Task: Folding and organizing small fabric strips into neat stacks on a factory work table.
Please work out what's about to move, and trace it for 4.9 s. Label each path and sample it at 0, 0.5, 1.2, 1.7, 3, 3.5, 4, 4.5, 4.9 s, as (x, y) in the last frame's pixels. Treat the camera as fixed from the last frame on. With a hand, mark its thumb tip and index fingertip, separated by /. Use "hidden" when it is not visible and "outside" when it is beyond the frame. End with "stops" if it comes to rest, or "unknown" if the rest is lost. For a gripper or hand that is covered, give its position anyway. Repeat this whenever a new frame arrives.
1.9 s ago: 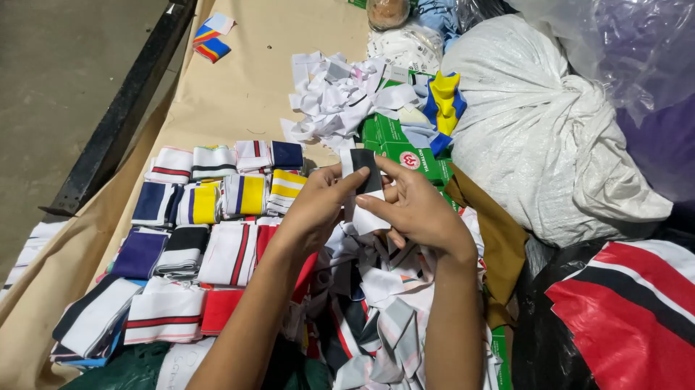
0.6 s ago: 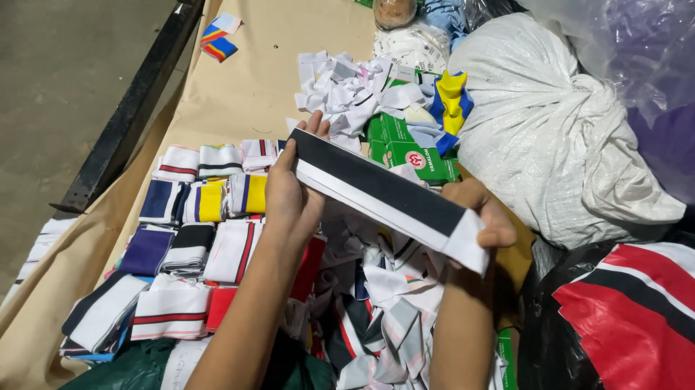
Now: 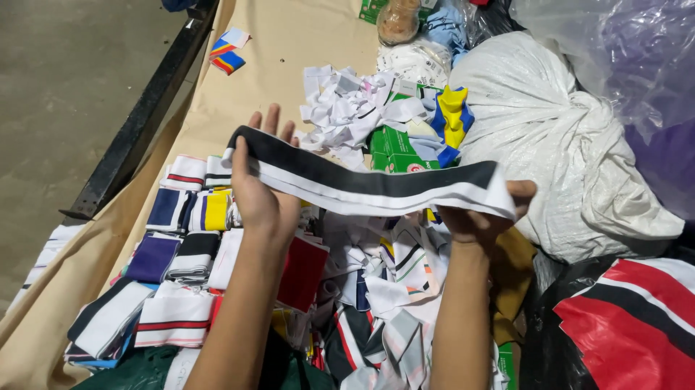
black and white fabric strip: (364, 188) (343, 201) (354, 192) (371, 191) (395, 197) (414, 203) (397, 198) (411, 224) (386, 218)
left hand: (239, 139)/(258, 115) (299, 141)/(324, 111) (348, 151)/(380, 139) (374, 177)/(403, 157) (395, 219)/(386, 211) (416, 254)/(401, 270) (415, 250)/(395, 226) (434, 242)/(439, 263) (369, 175)/(389, 193)
right hand: (490, 199)/(479, 210) (402, 191)/(390, 205) (371, 183)/(366, 200) (371, 185)/(371, 208) (421, 151)/(412, 147) (445, 158)/(432, 158) (426, 158)/(411, 164) (446, 154)/(430, 156) (397, 180)/(394, 180)

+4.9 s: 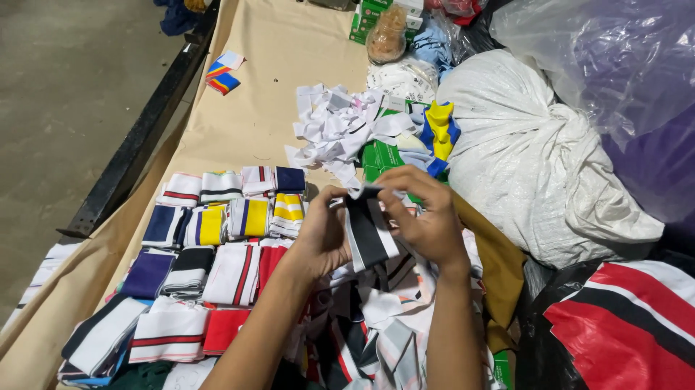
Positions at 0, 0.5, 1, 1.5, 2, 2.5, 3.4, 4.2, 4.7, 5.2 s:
black and white fabric strip: (369, 227) (342, 209) (326, 176) (328, 181) (357, 199) (344, 176) (158, 247) (125, 281) (145, 274) (145, 274)
bunch of loose mixed fabric strips: (389, 290) (389, 290) (389, 290) (389, 290) (389, 290) (389, 290) (389, 290) (389, 290) (389, 290) (366, 241)
left hand: (353, 187)/(374, 204) (336, 180)/(337, 180) (324, 167)/(320, 145) (339, 165)/(347, 144) (344, 184)/(369, 155) (341, 174)/(350, 185) (445, 284)/(452, 250) (433, 274)/(437, 241) (413, 224)/(411, 222) (408, 274)/(392, 259)
right hand: (376, 191)/(373, 191) (344, 235)/(343, 229) (341, 194)/(339, 167) (336, 197)/(334, 220) (376, 168)/(341, 192) (349, 180)/(340, 197) (140, 244)/(146, 241) (133, 275)/(99, 272) (332, 193)/(332, 188) (385, 211)/(396, 192)

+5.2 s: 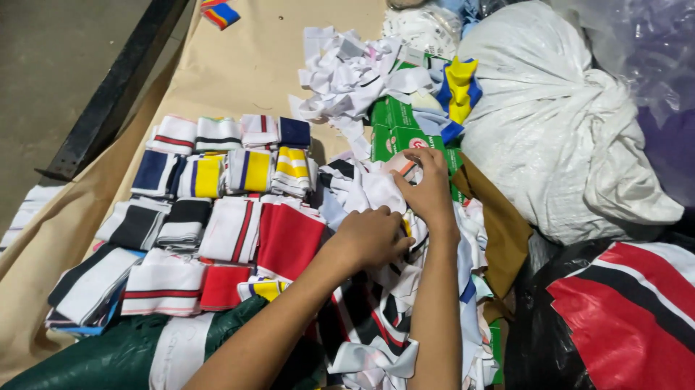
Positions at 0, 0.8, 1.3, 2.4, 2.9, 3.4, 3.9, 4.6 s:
pink and white fabric strip: hidden hidden hidden hidden (369, 230) (384, 195) stops
bunch of loose mixed fabric strips: (375, 206) (403, 225) (409, 205) (360, 226) (398, 212) (400, 211) (405, 215) (398, 216)
left hand: (412, 242)/(395, 226) (371, 226)/(376, 210) (412, 203)/(411, 171) (406, 301)/(391, 276) (409, 195)/(393, 141) (377, 161)/(383, 167) (376, 149)/(382, 136) (406, 164)/(396, 144)
right hand: (392, 175)/(405, 155) (410, 205)/(421, 186) (440, 165)/(432, 161) (338, 224)/(330, 189) (413, 165)/(400, 171) (444, 149)/(430, 138) (447, 161)/(426, 158) (403, 173)/(407, 174)

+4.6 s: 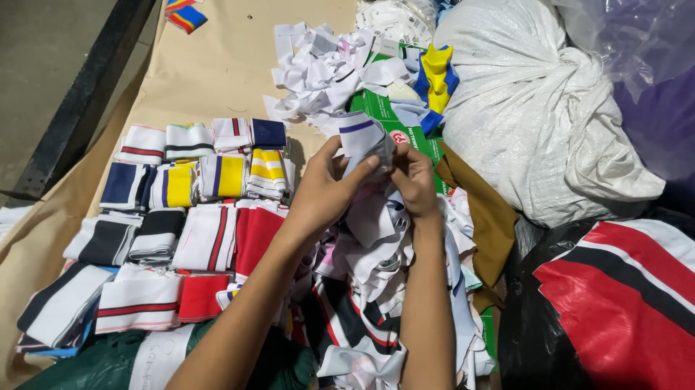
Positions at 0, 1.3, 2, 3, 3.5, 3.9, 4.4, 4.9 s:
pink and white fabric strip: (364, 193) (346, 179) (369, 184) (357, 161) (371, 159) (370, 177) (379, 181) (367, 164)
bunch of loose mixed fabric strips: (375, 211) (375, 232) (369, 247) stops
left hand: (381, 158)/(370, 137) (345, 140)/(353, 129) (385, 183)/(368, 173) (356, 138)/(344, 110) (354, 138)/(345, 133) (366, 192)/(362, 121) (362, 165)/(370, 163) (369, 143)/(367, 146)
right hand: (383, 167)/(387, 167) (363, 205)/(367, 170) (389, 159)/(387, 159) (385, 145)/(396, 134) (379, 166)/(377, 170) (392, 154)/(387, 168) (386, 159)/(382, 160) (371, 178)/(384, 126)

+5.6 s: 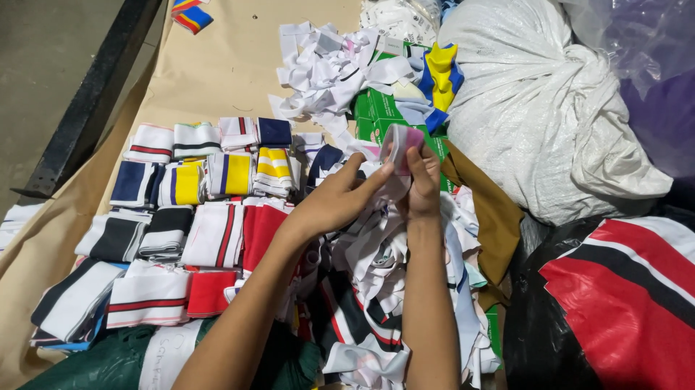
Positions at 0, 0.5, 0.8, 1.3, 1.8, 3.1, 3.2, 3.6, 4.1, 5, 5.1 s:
pink and white fabric strip: (400, 154) (371, 147) (357, 163) (350, 148) (374, 165) (368, 157) (368, 158) (373, 165) (353, 161) (367, 170) (354, 151)
left hand: (396, 168)/(373, 165) (365, 172)/(367, 173) (349, 149)/(360, 155) (344, 136)/(330, 123) (360, 178)/(364, 191) (362, 143)/(367, 159) (365, 148)/(367, 163) (354, 137)/(367, 147) (340, 137)/(344, 128) (367, 156)/(373, 168) (348, 149)/(352, 162)
right hand: (411, 148)/(397, 145) (382, 150)/(383, 124) (389, 161)/(360, 160) (386, 181)/(380, 192) (409, 160)/(399, 175) (361, 163)/(362, 150) (365, 160)/(366, 153) (406, 172)/(403, 169) (411, 176)/(409, 170) (392, 147)/(391, 117) (382, 165)/(389, 129)

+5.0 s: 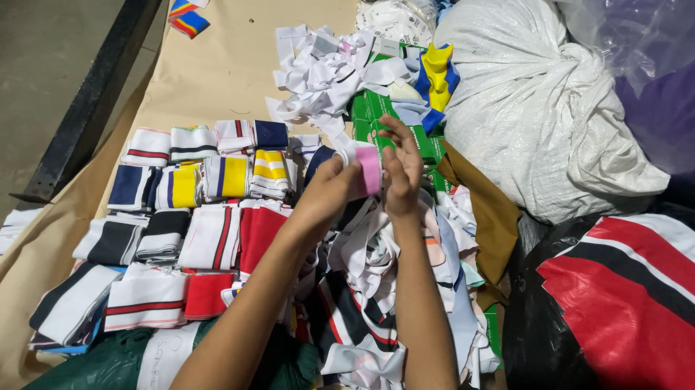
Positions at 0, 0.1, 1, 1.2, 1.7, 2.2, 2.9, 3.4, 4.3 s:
pink and white fabric strip: (363, 170) (350, 152) (339, 157) (346, 156) (350, 162) (349, 159) (336, 150) (149, 203) (16, 334)
left hand: (363, 157)/(369, 169) (343, 149)/(348, 162) (329, 153)/(337, 123) (334, 152)/(353, 128) (334, 143)/(356, 131) (349, 173)/(341, 121) (324, 147)/(301, 118) (376, 231)/(372, 237) (439, 260)/(441, 244)
right hand: (387, 147)/(386, 118) (377, 166)/(383, 129) (361, 173)/(355, 171) (357, 161)/(355, 157) (352, 161)/(349, 153) (350, 159)/(343, 144) (353, 144)/(356, 138) (146, 191)/(146, 185) (2, 324)/(17, 316)

